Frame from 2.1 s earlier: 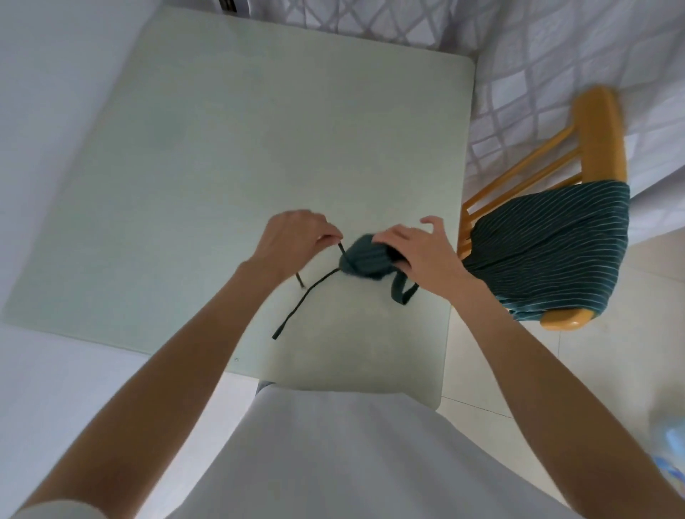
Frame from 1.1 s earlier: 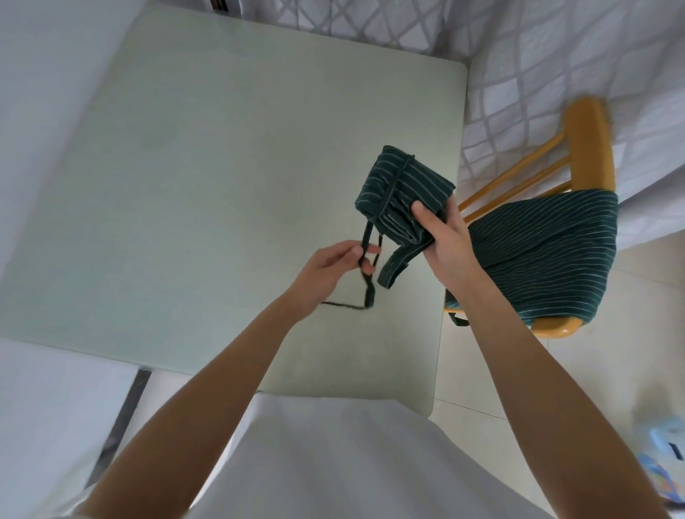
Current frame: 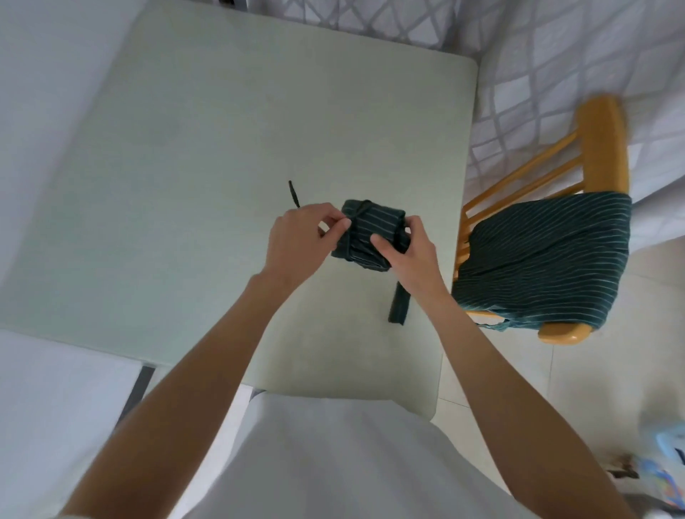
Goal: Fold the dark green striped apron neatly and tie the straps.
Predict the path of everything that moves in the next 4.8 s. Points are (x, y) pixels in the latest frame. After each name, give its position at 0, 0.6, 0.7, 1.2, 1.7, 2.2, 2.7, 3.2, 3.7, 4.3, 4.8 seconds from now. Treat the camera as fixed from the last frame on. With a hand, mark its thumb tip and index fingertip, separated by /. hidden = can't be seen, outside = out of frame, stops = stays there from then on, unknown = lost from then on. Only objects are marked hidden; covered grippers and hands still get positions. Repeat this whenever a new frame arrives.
dark green striped apron: (370, 234) (338, 215) (344, 211) (349, 205) (362, 204) (352, 215) (354, 217) (348, 220) (336, 213) (333, 216) (340, 214)
left hand: (346, 217)/(345, 222) (322, 224)/(323, 222) (325, 227)/(330, 221) (303, 219)/(304, 217) (312, 221)/(309, 223) (307, 209)/(320, 212) (337, 213)/(337, 210) (329, 218)/(333, 213) (319, 222)/(318, 221) (299, 233)/(304, 232) (329, 257)/(334, 247)
right hand: (372, 235)/(390, 227) (339, 222)/(357, 225) (351, 221)/(367, 200) (347, 219)/(341, 216) (337, 210)/(329, 216) (328, 217)/(331, 223) (349, 207)/(339, 209) (337, 208)/(337, 209) (335, 215)/(336, 215) (344, 207)/(346, 213) (372, 236)/(376, 224)

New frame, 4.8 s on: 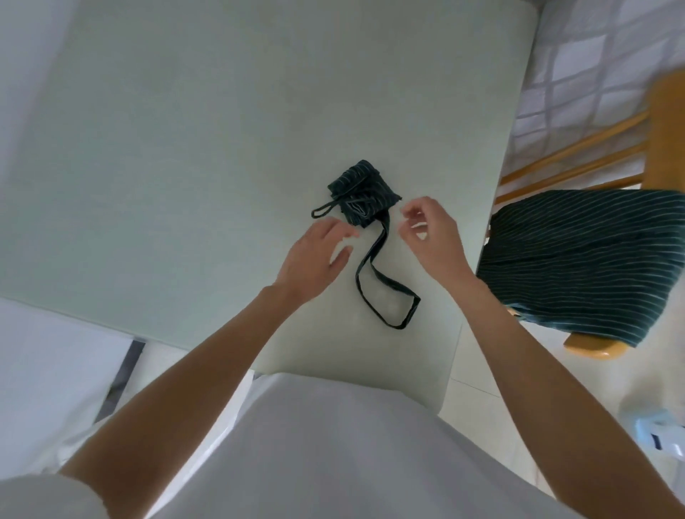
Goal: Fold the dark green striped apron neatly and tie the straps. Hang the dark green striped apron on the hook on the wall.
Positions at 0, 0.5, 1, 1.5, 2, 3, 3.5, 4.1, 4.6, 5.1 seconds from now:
dark green striped apron: (363, 195) (362, 208) (225, 290) outside hidden hidden hidden hidden hidden hidden
left hand: (347, 244)/(353, 233) (341, 303)/(335, 299) (68, 171)/(20, 127) unknown
right hand: (397, 224)/(403, 211) (400, 252)/(382, 263) (127, 171)/(149, 135) unknown

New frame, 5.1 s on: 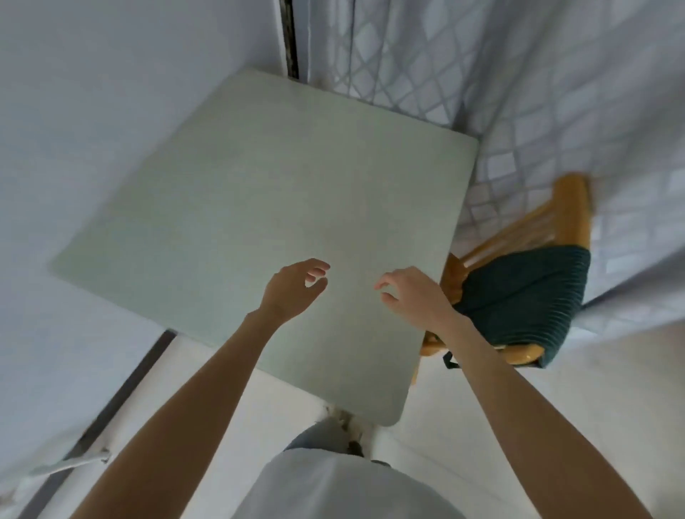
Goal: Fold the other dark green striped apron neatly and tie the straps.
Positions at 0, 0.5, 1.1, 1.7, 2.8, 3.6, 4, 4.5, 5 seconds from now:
dark green striped apron: (527, 300) (527, 300) (550, 313) (412, 270) (317, 264) (304, 263) (300, 270) (287, 224) (299, 184)
left hand: (327, 280)/(330, 271) (552, 321)/(537, 274) (581, 328)/(573, 263) (403, 247)/(396, 227) (264, 229)/(269, 216) (239, 255)/(239, 236) (225, 255)/(231, 239) (220, 160)/(218, 161) (266, 146)/(263, 130)
right hand: (383, 288)/(375, 282) (562, 303)/(592, 268) (587, 302)/(581, 285) (420, 196)/(409, 190) (327, 231)/(333, 225) (333, 266)/(342, 269) (309, 259)/(307, 241) (330, 169)/(329, 166) (331, 145)/(339, 124)

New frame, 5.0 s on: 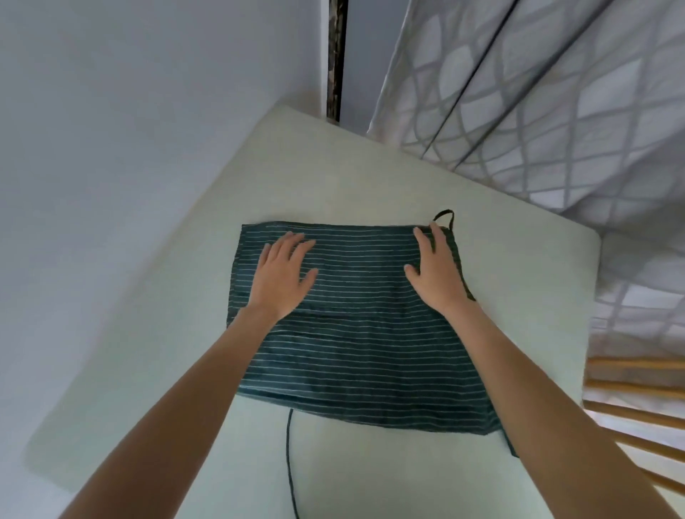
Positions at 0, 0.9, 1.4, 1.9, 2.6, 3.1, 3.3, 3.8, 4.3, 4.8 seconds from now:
dark green striped apron: (364, 326) (340, 292) (335, 307) (348, 302) (335, 307) (335, 319) (339, 331) (361, 444) (358, 512) (353, 461)
left hand: (316, 268)/(309, 238) (343, 331)/(328, 313) (275, 348)/(281, 342) (317, 359)/(313, 343) (287, 381)/(286, 379) (263, 369)/(260, 370) (271, 389)/(269, 384) outside outside (478, 475)/(465, 432)
right hand: (407, 263)/(417, 228) (358, 341)/(371, 324) (394, 355)/(398, 346) (368, 363)/(378, 356) (307, 418)/(329, 388) (408, 392)/(405, 376) (423, 415)/(423, 403) outside outside (576, 448)/(563, 432)

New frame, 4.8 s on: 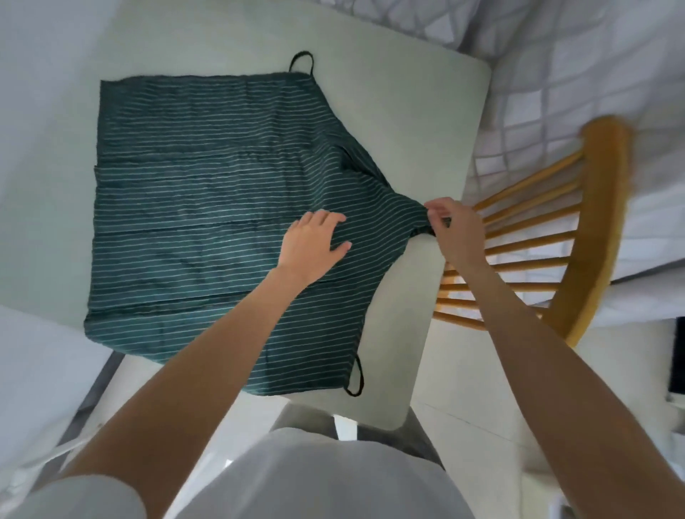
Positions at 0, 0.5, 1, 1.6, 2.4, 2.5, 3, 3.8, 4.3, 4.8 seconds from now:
dark green striped apron: (236, 230) (265, 206) (288, 192) (299, 200) (272, 234) (272, 235) (274, 274) (256, 237) (255, 221) (249, 214)
left hand: (349, 239)/(342, 212) (388, 224)/(385, 216) (408, 205)/(397, 178) (415, 209)/(403, 180) (302, 387)/(289, 358) (289, 373)/(280, 357) (200, 410)/(209, 394) (103, 205)/(102, 201) (145, 156)/(153, 156) (124, 160)/(131, 149)
right hand: (431, 210)/(426, 205) (393, 171)/(393, 174) (450, 130)/(451, 118) (472, 214)/(485, 208) (374, 354)/(365, 347) (371, 345)/(364, 339) (398, 357)/(396, 349) (332, 112)/(337, 114) (304, 117)/(310, 120) (305, 119)/(312, 112)

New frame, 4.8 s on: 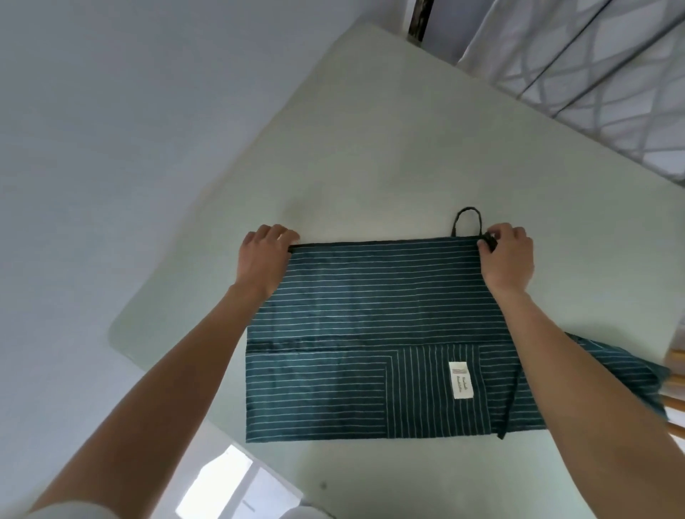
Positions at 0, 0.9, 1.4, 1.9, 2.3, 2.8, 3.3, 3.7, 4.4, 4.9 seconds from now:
dark green striped apron: (401, 340) (424, 341) (427, 335) (442, 343) (480, 355) (479, 353) (484, 344) (498, 347) (472, 354) (460, 363)
left hand: (286, 248)/(294, 236) (451, 338)/(448, 277) (536, 340)/(544, 315) (572, 367)/(571, 353) (603, 357)/(588, 342) (589, 356)/(580, 345) (621, 368)/(629, 357) (634, 394)/(644, 361) (461, 452)/(448, 418) (398, 445)/(391, 420)
right hand: (483, 240)/(491, 231) (540, 315)/(540, 315) (625, 324)/(627, 307) (677, 364)/(666, 362) outside (672, 380)/(675, 374) outside outside (532, 449)/(530, 424) (537, 439)/(528, 428)

